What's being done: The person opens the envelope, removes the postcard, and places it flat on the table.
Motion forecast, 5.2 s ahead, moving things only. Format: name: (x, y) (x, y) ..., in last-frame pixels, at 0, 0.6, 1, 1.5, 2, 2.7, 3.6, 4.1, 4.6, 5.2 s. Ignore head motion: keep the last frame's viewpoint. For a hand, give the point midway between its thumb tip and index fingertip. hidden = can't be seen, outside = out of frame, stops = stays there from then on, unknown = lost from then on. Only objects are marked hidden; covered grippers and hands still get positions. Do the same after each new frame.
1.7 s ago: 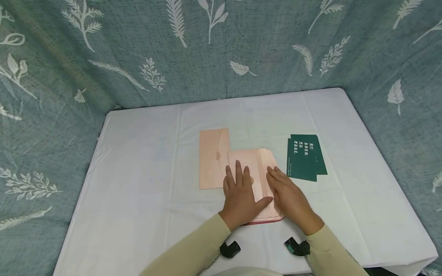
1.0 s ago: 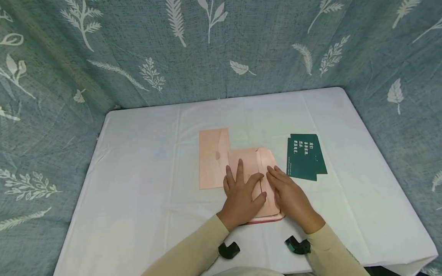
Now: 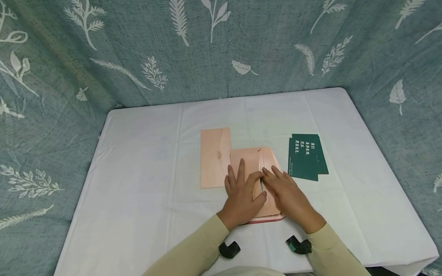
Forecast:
green postcard with white text: (261, 175) (261, 174) (262, 173) (263, 174) (264, 173) (267, 173) (269, 172) (271, 171) (273, 168) (273, 168)
right hand: (256, 180) (252, 183) (254, 183) (255, 183) (258, 182) (262, 180) (264, 182) (268, 181) (277, 171) (278, 163)

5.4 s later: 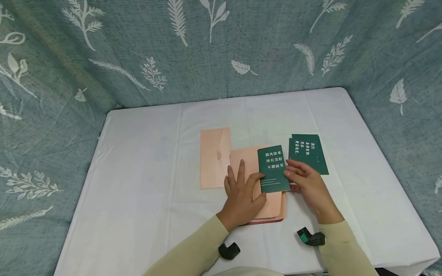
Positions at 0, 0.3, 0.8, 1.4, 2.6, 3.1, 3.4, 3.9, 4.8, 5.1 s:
green postcard with white text: (274, 169) (273, 169) (276, 169) (286, 164) (305, 156) (307, 157) stops
right hand: (275, 165) (274, 167) (279, 167) (289, 164) (308, 157) (312, 156) (314, 156) (289, 161) (264, 179) (264, 179)

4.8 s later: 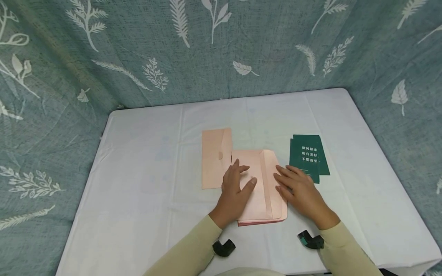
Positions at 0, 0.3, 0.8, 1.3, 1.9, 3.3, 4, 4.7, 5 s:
pink envelope: (217, 158) (217, 158) (217, 158) (221, 159) (226, 158) (204, 150) (234, 166) (248, 179) (251, 181)
left hand: (242, 171) (222, 161) (189, 153) (186, 155) (204, 157) (185, 156) (212, 171) (224, 182) (227, 184)

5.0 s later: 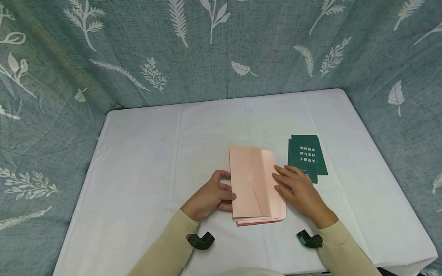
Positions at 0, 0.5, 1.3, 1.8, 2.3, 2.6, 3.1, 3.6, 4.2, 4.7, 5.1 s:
left hand: (225, 184) (222, 178) (236, 191) unknown
right hand: (264, 179) (264, 179) (264, 179) (253, 179) (246, 184) (247, 183) (250, 179) (257, 173) (260, 175) stops

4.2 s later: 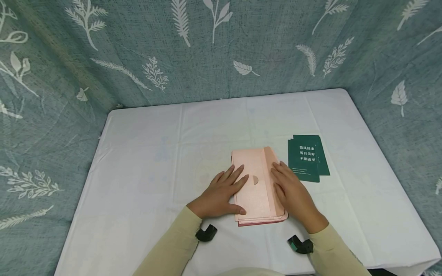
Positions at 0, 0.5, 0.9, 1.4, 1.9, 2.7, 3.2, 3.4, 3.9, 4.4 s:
right hand: (262, 176) (262, 177) (262, 177) (263, 177) (265, 176) (264, 177) (261, 177) (259, 178) (258, 180) (255, 183)

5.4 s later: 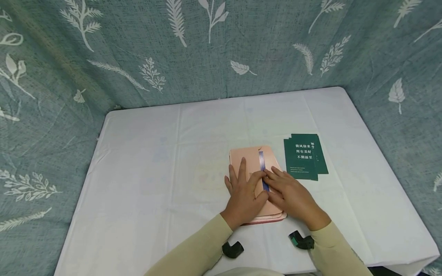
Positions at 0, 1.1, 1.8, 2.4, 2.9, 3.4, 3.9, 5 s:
blue postcard with white text: (264, 170) (267, 171) (270, 172) (272, 172) (272, 170) (274, 169) (275, 170) (279, 169)
right hand: (255, 183) (261, 183) (266, 182) (269, 181) (272, 177) (281, 164) (274, 167) (282, 167)

